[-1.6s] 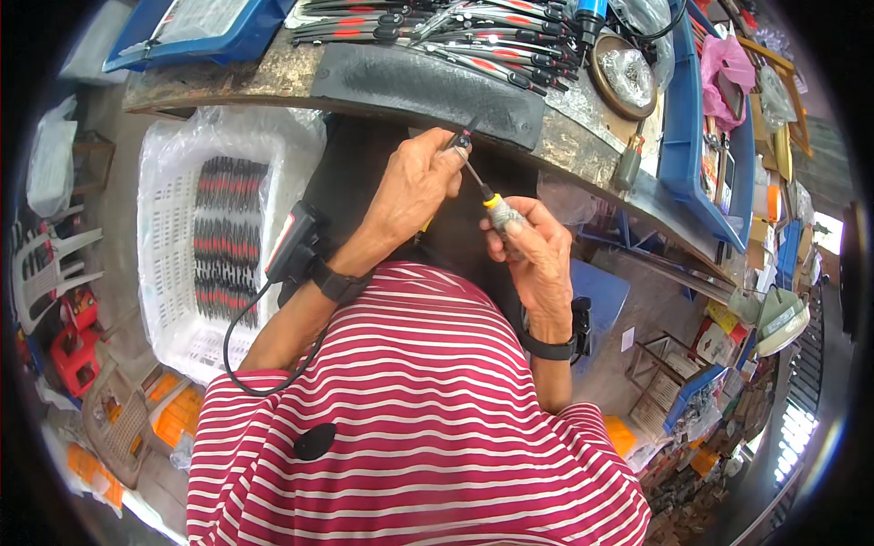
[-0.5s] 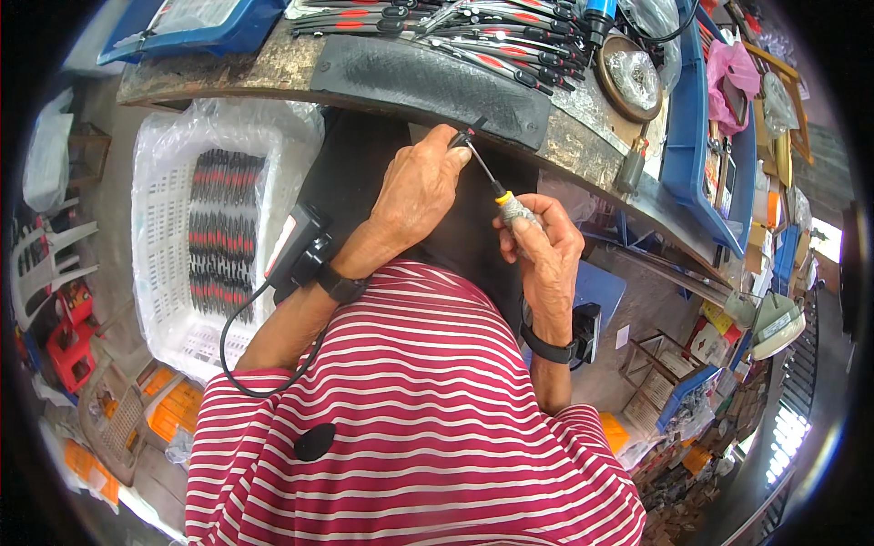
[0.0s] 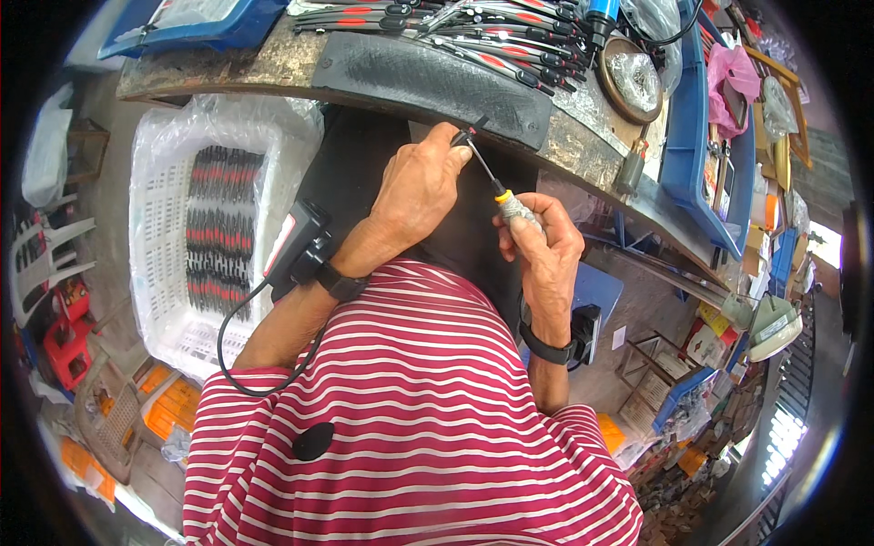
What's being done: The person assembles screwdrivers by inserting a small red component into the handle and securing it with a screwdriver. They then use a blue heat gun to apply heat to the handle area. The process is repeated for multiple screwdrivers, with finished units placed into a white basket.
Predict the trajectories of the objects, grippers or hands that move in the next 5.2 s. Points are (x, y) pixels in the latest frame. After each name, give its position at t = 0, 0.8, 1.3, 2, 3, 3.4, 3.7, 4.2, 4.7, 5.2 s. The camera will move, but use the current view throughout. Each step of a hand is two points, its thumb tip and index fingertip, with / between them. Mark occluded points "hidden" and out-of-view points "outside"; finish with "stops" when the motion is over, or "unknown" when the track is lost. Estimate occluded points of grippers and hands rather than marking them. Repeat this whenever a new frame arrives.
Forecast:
screwdriver with yellow and gray wrapped handle: (505, 198) (508, 183) (504, 182) (502, 183) (503, 193) (494, 180) (493, 180) (506, 195) (504, 193) (496, 185)
left hand: (462, 148)/(458, 150) (460, 155)/(447, 150) (455, 158)/(446, 154) (455, 166)/(452, 149) (457, 155)/(450, 149) (458, 159)/(451, 153) (458, 162)/(455, 148) (458, 153)/(453, 145) stops
right hand: (516, 216)/(513, 202) (525, 218)/(506, 177) (519, 222)/(498, 174) (515, 226)/(499, 176) (505, 201)/(502, 175) (501, 206)/(494, 173) (500, 197)/(492, 178) (529, 178)/(487, 163) (503, 201)/(506, 169) (497, 200)/(492, 174)

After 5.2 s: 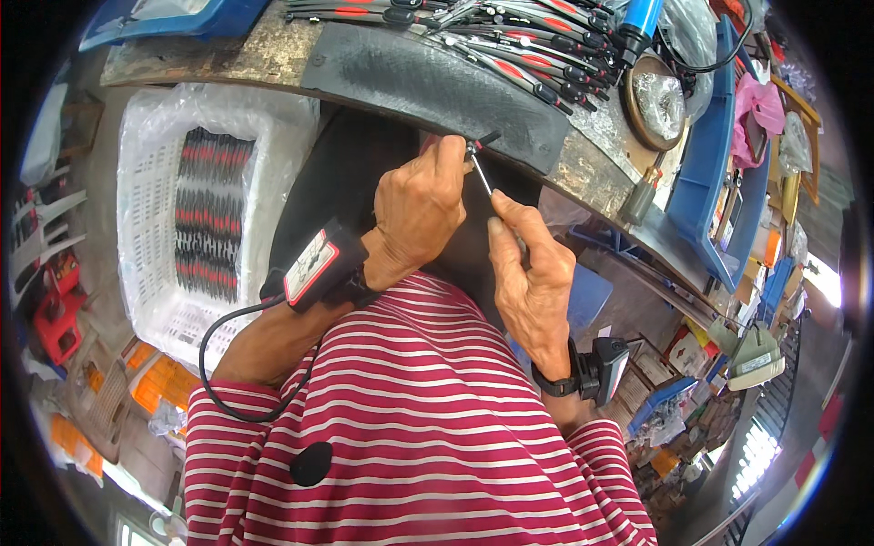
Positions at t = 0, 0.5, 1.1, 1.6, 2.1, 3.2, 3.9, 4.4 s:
screwdriver with yellow and gray wrapped handle: (497, 207) (500, 221) (509, 213) (500, 197) (503, 209) (490, 240) (451, 231) (428, 216)
gray, black and red drawing compass: (470, 149) (471, 145) (468, 140) (473, 141) (473, 141) (411, 187) (387, 191) (365, 188)
left hand: (463, 162)/(456, 158) (462, 159)/(455, 155) (466, 150)/(452, 146) (464, 154)/(455, 151) (465, 155)/(457, 153) (417, 155)/(446, 178) (386, 160)/(421, 167) (370, 154)/(392, 169)
right hand: (497, 224)/(495, 195) (521, 211)/(491, 197) (502, 216)/(510, 195) (503, 220)/(499, 196) (498, 216)/(498, 200) (490, 241)/(483, 227) (444, 237)/(447, 220) (418, 223)/(423, 205)

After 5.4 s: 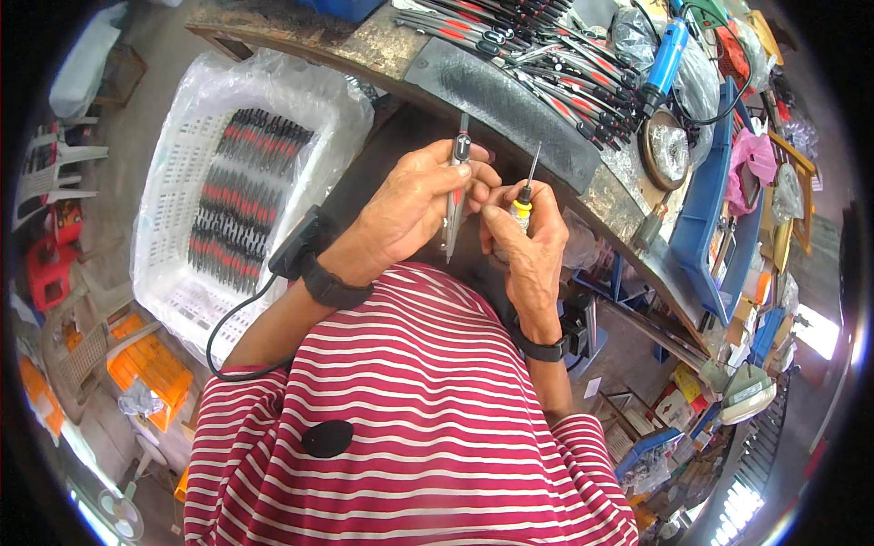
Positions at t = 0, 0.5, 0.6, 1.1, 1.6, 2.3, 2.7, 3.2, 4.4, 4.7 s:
screwdriver with yellow and gray wrapped handle: (522, 207) (508, 216) (508, 216) (506, 217) (510, 219) (517, 225) (528, 228) (525, 229) (540, 242) (535, 243)
gray, black and red drawing compass: (457, 184) (460, 192) (462, 194) (464, 197) (471, 200) (470, 205) (484, 207) (486, 214) (510, 176) (510, 175)
left hand: (466, 164)/(488, 154) (467, 173)/(486, 156) (467, 175)/(487, 156) (473, 191)/(482, 176) (483, 216)/(489, 193) (469, 224)/(483, 197) (482, 230)/(497, 204) (484, 221)/(499, 200) (519, 178)/(524, 184) (519, 182)/(523, 181)
right hand: (488, 208)/(505, 200) (471, 220)/(492, 208) (470, 222)/(492, 209) (473, 230)/(492, 210) (479, 229)/(498, 209) (481, 235)/(500, 219) (493, 242)/(514, 219) (497, 247)/(510, 225) (540, 240)/(522, 213) (536, 243)/(522, 209)

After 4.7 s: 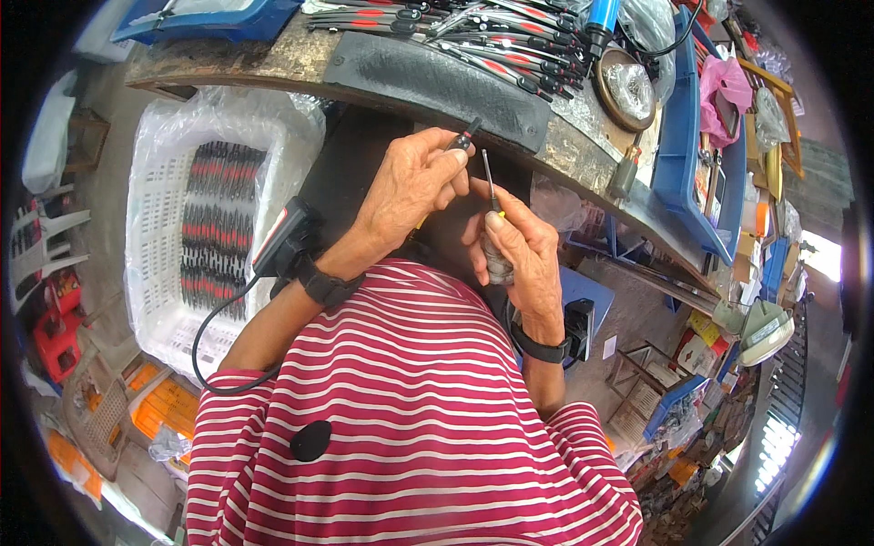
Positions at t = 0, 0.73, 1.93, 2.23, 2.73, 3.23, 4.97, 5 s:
screwdriver with yellow and gray wrapped handle: (496, 214) (496, 213) (501, 209) (502, 208) (504, 206) (498, 177) (510, 196) (508, 198)
gray, black and red drawing compass: (455, 149) (460, 151) (468, 146) (467, 145) (471, 145) (475, 141) (474, 134) (472, 132)

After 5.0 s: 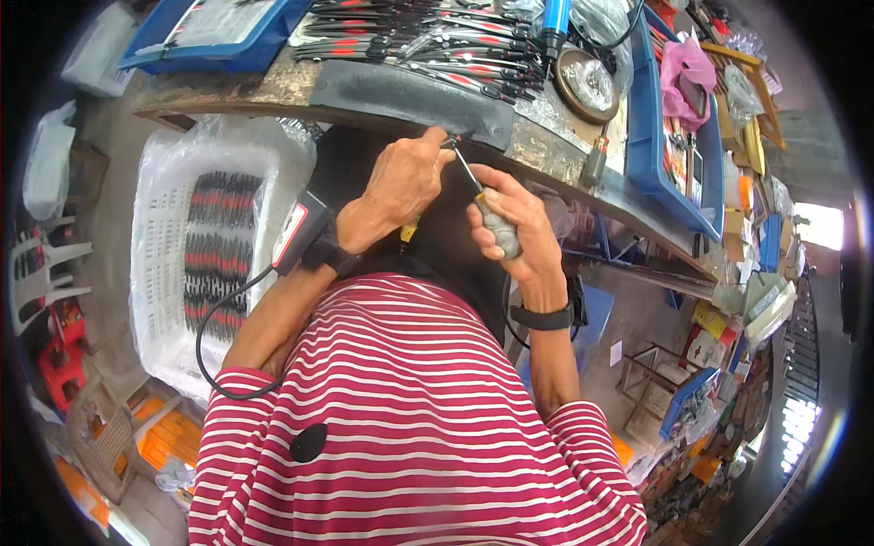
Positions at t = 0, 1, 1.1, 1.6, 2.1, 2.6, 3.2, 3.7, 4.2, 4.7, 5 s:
screwdriver with yellow and gray wrapped handle: (483, 197) (467, 209) (465, 210) (464, 207) (465, 206) (456, 216) (455, 216) (478, 217) (499, 214) (498, 206) (499, 207)
gray, black and red drawing compass: (447, 142) (427, 199) (425, 201) (418, 206) (420, 203) (414, 212) (416, 212) (437, 172) (463, 155) stops
left hand: (447, 156)/(437, 149) (431, 215)/(427, 219) (429, 217)/(422, 223) (423, 218)/(413, 227) (420, 203)/(421, 206) (412, 193)/(424, 183) (413, 194)/(425, 184) (446, 163)/(458, 169) (468, 162)/(467, 165) (468, 157)/(463, 166) (468, 163)/(461, 153)
right hand: (495, 192)/(472, 175) (438, 225)/(451, 204) (438, 226)/(450, 205) (434, 225)/(445, 208) (434, 226)/(446, 206) (428, 234)/(437, 215) (427, 234)/(437, 215) (461, 222)/(457, 212) (491, 219)/(489, 197) (493, 214)/(491, 195) (497, 211)/(492, 194)

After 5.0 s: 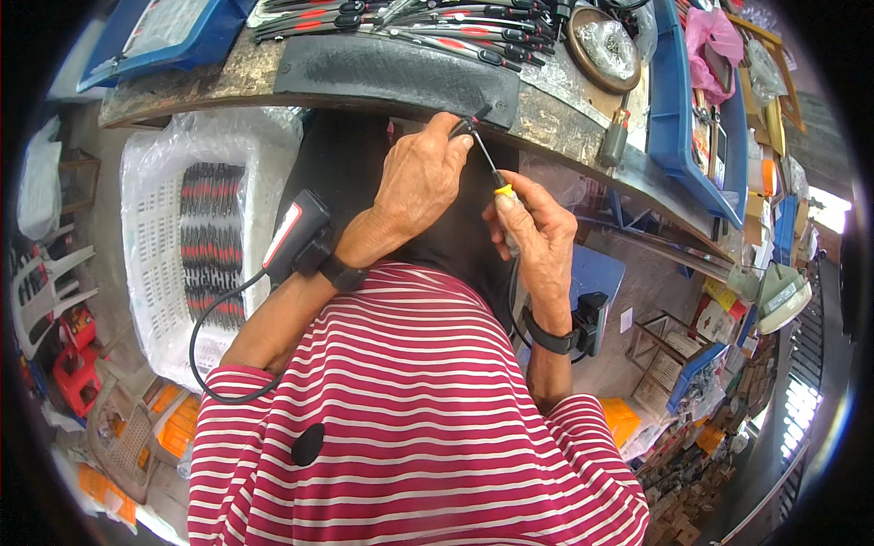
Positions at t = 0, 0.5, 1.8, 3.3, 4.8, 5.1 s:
screwdriver with yellow and gray wrapped handle: (504, 191) (503, 191) (491, 165) (507, 188) stops
right hand: (501, 198)/(496, 176) (500, 199)/(494, 177) (503, 197)/(491, 158) (525, 177)/(494, 155) (513, 168)/(491, 156) (512, 182)/(496, 162)

